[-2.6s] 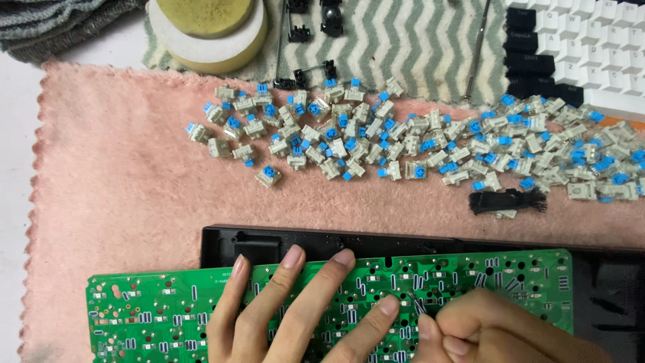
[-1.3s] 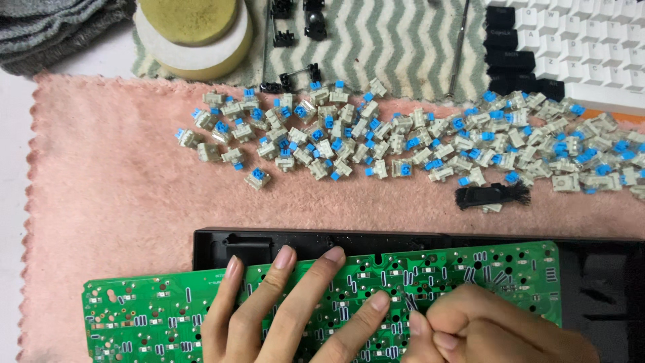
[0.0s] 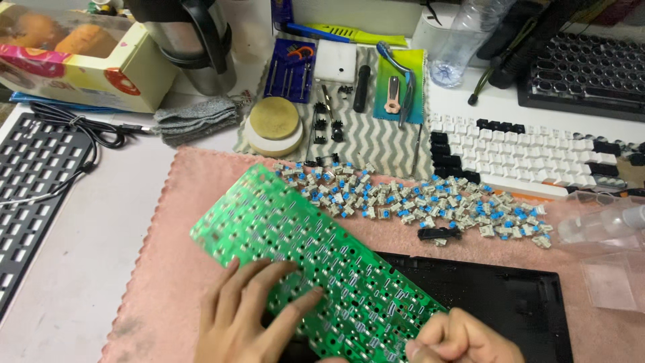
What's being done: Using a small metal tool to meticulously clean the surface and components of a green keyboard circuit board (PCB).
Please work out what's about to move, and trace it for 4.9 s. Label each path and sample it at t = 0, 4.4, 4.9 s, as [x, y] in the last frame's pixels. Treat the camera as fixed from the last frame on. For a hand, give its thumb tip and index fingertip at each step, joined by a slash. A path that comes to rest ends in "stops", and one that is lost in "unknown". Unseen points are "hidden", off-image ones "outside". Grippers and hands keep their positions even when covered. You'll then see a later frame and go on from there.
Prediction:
green keyboard circuit board: [328, 282] [320, 263] [321, 264]
left hand: [317, 326]/[319, 289] [328, 270]/[332, 250] [327, 270]/[333, 251]
right hand: [405, 344]/outside [397, 327]/[415, 361] unknown

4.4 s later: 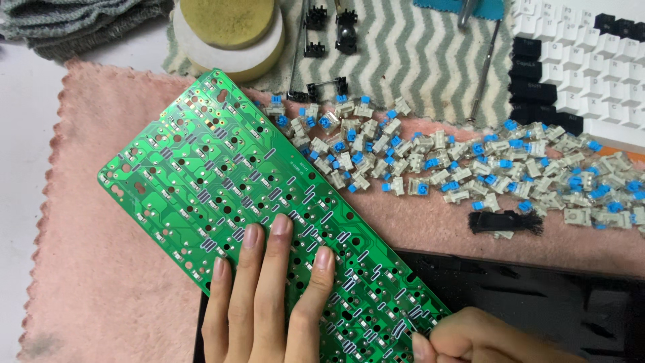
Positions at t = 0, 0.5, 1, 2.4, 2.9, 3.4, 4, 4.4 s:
small metal screwdriver: [412, 329] [419, 333] [426, 337] [404, 332] [409, 331] [402, 326] stops
left hand: [320, 284]/[328, 249] [319, 285]/[330, 250] [315, 291]/[327, 252] [316, 306]/[327, 251] [315, 303]/[327, 250] [317, 301]/[327, 250] [316, 306]/[327, 250] [315, 298]/[328, 251]

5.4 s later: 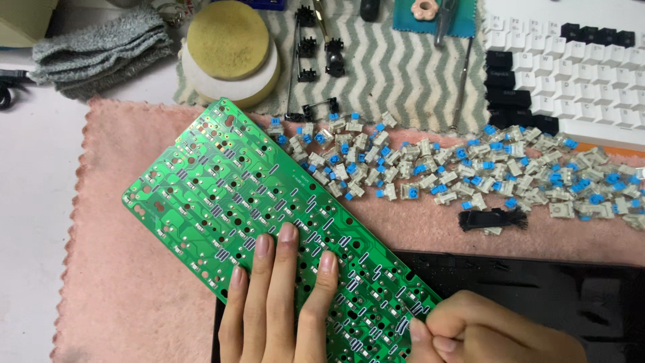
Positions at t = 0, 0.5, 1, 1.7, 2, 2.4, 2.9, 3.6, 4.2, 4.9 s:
green keyboard circuit board: [307, 280] [307, 279] [308, 281] [310, 280] [311, 281] [314, 284] [318, 302] [313, 303] [321, 348] outside
small metal screwdriver: [411, 316] [411, 317] [415, 316] [415, 315] [417, 319] outside outside outside outside outside
left hand: [367, 303]/[333, 255] [366, 302]/[333, 254] [325, 288]/[334, 255] [324, 283]/[335, 254] [325, 281]/[335, 254] [327, 288]/[338, 255] [329, 320]/[338, 266] outside/[332, 268] outside/[334, 307] outside
right hand: [420, 303]/outside [423, 306]/outside [430, 306]/outside [437, 309]/outside [430, 307]/outside [431, 311]/outside [421, 330]/outside [455, 315]/outside outside/[516, 358] outside

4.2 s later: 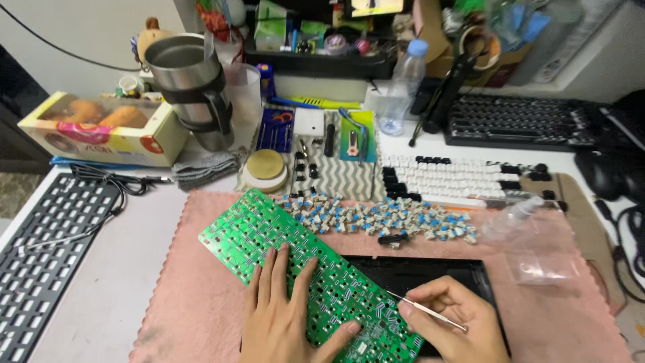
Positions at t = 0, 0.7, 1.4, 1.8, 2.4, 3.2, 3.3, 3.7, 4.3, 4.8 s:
green keyboard circuit board: [309, 284] [312, 294] [315, 281] [308, 269] [307, 271] [307, 271] [308, 272] [309, 272] [313, 276] [313, 278]
small metal screwdriver: [428, 311] [423, 317] [423, 313] [393, 312] [389, 339] [379, 316] stops
left hand: [359, 328]/[315, 258] outside/[328, 281] [365, 344]/[327, 276] [336, 285]/[334, 266] [330, 275]/[334, 269] [330, 277]/[334, 269] [330, 277]/[334, 270] [329, 282]/[334, 269] [363, 319]/[336, 272] [364, 324]/[336, 272]
right hand: [404, 308]/[411, 303] [399, 314]/[406, 313] [396, 308]/[410, 309] [368, 305]/[388, 308] [378, 312]/[385, 337] [368, 297]/[392, 316] [370, 297]/[393, 315] [363, 299]/[392, 313] [362, 292]/[391, 313] [360, 292]/[389, 314]

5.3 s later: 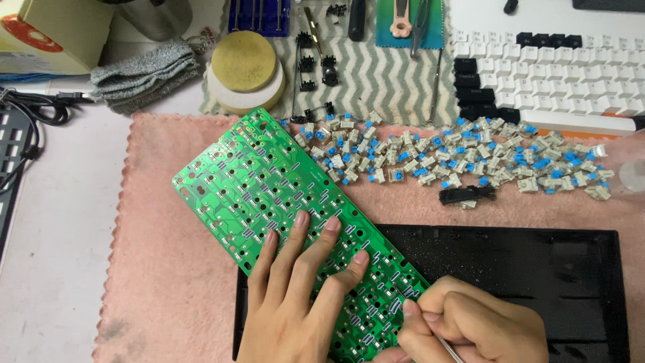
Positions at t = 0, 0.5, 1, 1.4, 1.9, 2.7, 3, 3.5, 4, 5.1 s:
green keyboard circuit board: [324, 264] [328, 263] [327, 260] [327, 260] [326, 259] [327, 258] [328, 257] [330, 257] [333, 254] [342, 293]
small metal screwdriver: [441, 341] [437, 331] [411, 298] [444, 335] [443, 335] [444, 335] [447, 338] [446, 337] [495, 327] [562, 219]
small black bristle brush: [467, 194] [467, 194] [467, 194] [467, 194] [467, 194] [467, 194] [467, 194] [467, 194] [467, 194] [501, 191]
left hand: [393, 334]/[365, 259] [358, 274]/[367, 256] [360, 268]/[368, 258] [361, 269]/[368, 257] [361, 271]/[368, 258] [363, 278]/[370, 258] [361, 277]/[370, 257] [364, 278]/[371, 258] [428, 347]/[376, 255] outside/[387, 294]
right hand: [406, 297]/[461, 352] [416, 296]/[472, 343] [422, 290]/[469, 344] [422, 291]/[465, 342] [420, 290]/[468, 340] [412, 296]/[474, 342] [415, 296]/[471, 346] [419, 297]/[471, 347] [442, 286]/[475, 319] [489, 213]/[486, 203]

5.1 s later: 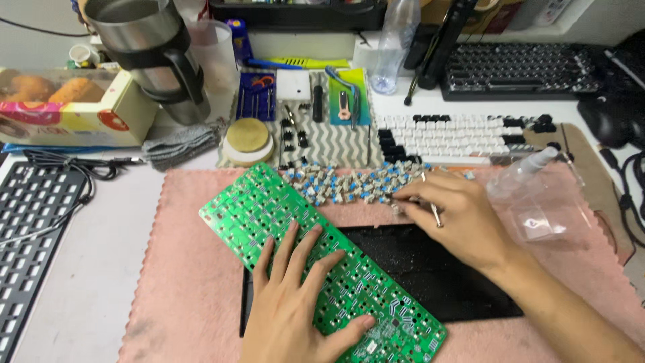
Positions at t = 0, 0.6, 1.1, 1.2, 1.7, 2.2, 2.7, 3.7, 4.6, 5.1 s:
small metal screwdriver: [432, 202] [390, 273] [403, 271] [387, 282] [433, 224] [419, 216] [434, 164] [419, 226] [404, 307] [388, 291]
small black bristle brush: [408, 199] [360, 286] [374, 262] [361, 272] [403, 215] [389, 217] [401, 161] [373, 189] stops
white and blue key switch: [399, 210] [399, 210] [399, 210] [399, 210] [397, 192] [396, 175] [394, 157] stops
left hand: [375, 323]/[345, 256] [371, 317]/[342, 255] [368, 317]/[342, 255] [368, 316]/[342, 254] [373, 316]/[342, 255] [373, 317]/[340, 253] [277, 317]/[260, 303] [324, 302]/[335, 306] [369, 297]/[356, 272] [355, 276]/[346, 273]
right hand: [398, 205]/[395, 199] [360, 287]/[390, 290] [364, 274]/[390, 283] [363, 274]/[386, 285] [402, 220]/[432, 237] [395, 216]/[420, 221] [396, 164]/[424, 179] [438, 205]/[406, 215] [386, 290]/[397, 307] [375, 270]/[398, 292]

